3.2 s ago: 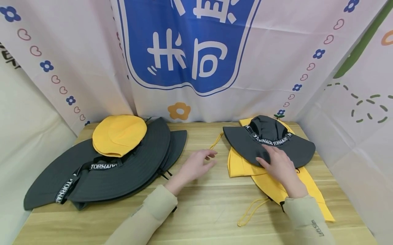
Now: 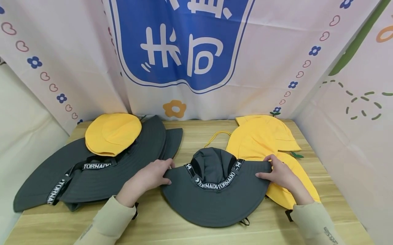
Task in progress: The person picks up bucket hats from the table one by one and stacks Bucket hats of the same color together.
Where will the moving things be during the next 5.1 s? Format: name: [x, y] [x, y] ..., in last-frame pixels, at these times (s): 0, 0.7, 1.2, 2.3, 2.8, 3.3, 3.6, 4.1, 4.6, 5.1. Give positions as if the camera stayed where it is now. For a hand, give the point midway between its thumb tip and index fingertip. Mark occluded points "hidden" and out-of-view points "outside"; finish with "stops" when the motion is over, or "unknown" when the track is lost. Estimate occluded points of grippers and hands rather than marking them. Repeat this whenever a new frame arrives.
dark gray wide-brim hat: [113, 169] [113, 169] [113, 169] [111, 171] [111, 168] [127, 165] [150, 167] [191, 174] [210, 183] [214, 183]
left hand: [167, 176] [169, 174] [132, 166] [87, 171] [88, 164] [106, 165] [124, 165] [158, 170] [176, 169] [181, 167]
right hand: [254, 168] [248, 169] [231, 158] [156, 153] [156, 149] [173, 145] [196, 133] [238, 133] [252, 158] [257, 166]

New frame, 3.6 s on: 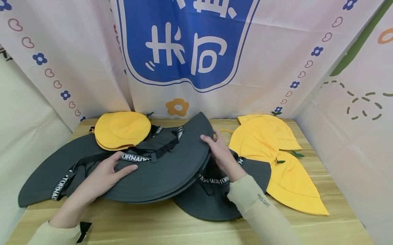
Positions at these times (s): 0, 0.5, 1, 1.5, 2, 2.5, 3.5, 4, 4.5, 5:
dark gray wide-brim hat: [157, 163] [196, 171] [213, 181] [217, 181] [216, 181] [211, 183] stops
dark gray wide-brim hat: [155, 150] [155, 150] [155, 150] [155, 150] [155, 150] [155, 150] [155, 150] [152, 150] [149, 147] [155, 138]
left hand: [128, 162] [162, 167] [179, 166] [184, 165] [181, 167] [169, 165] [127, 171] [129, 163] [136, 160] [131, 152]
right hand: [200, 131] [240, 131] [254, 157] [258, 164] [252, 163] [249, 164] stops

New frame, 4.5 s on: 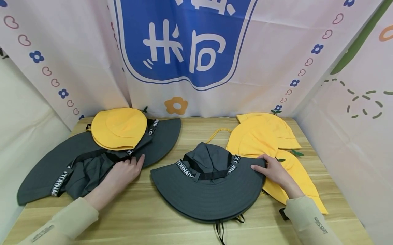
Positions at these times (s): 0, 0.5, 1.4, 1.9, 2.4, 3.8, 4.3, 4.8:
dark gray wide-brim hat: [145, 146] [151, 136] [196, 167] [200, 171] [198, 175] [198, 180] stops
dark gray wide-brim hat: [76, 165] [76, 165] [76, 165] [76, 165] [76, 165] [76, 165] [76, 165] [84, 165]
left hand: [134, 159] [129, 151] [182, 189] [168, 160] [164, 157] [167, 164] [107, 167] [68, 176]
right hand: [248, 164] [248, 163] [248, 158] [245, 157] [243, 159] [239, 157] stops

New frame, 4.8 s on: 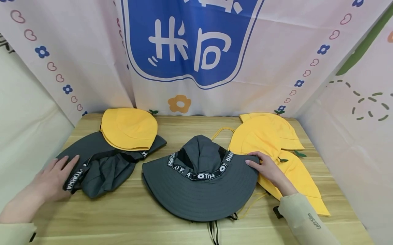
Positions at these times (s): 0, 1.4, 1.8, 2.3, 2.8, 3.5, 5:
dark gray wide-brim hat: [90, 161] [120, 133] [149, 135] [171, 153] [201, 176] [184, 184] [139, 182]
left hand: [72, 171] [61, 132] [101, 133] [137, 145] [163, 165] [150, 167] [130, 148]
right hand: [241, 157] [240, 157] [241, 157] [241, 157] [244, 157] [231, 158] [181, 184]

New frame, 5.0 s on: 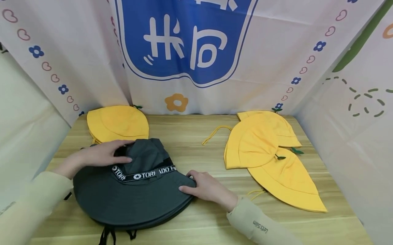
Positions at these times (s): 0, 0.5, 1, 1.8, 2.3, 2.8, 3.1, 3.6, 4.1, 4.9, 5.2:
dark gray wide-brim hat: [134, 181] [132, 178] [131, 175] [106, 164] [99, 163] stops
yellow bucket hat with sprout: [119, 124] [118, 123] [114, 104] [102, 57] [133, 79] [166, 110] [187, 137] [210, 170] stops
yellow bucket hat with sprout: [251, 144] [251, 144] [251, 144] [251, 144] [251, 144] [251, 144] [251, 144] [251, 144] [251, 144] [260, 140] [270, 136]
left hand: [127, 147] [93, 127] unknown
right hand: [178, 183] [178, 183] [177, 181] [155, 171] [160, 152] [199, 133] [217, 143] [234, 158] [254, 149] [273, 138] [285, 128]

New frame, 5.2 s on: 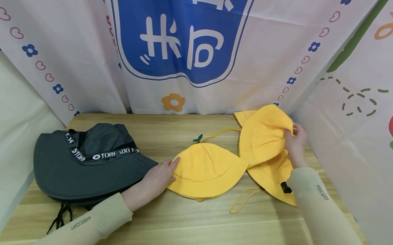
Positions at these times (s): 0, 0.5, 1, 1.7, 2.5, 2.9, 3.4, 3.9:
yellow bucket hat with sprout: [265, 135] [282, 122] [254, 135] [216, 162] [205, 157] [205, 154] [207, 163] [208, 162]
left hand: [172, 168] [172, 165] [172, 163] [180, 132] [171, 142] [168, 146] [176, 158] [175, 161]
right hand: [281, 127] [297, 105] [265, 110] [218, 134] [222, 144] [231, 150] [229, 154] [260, 147]

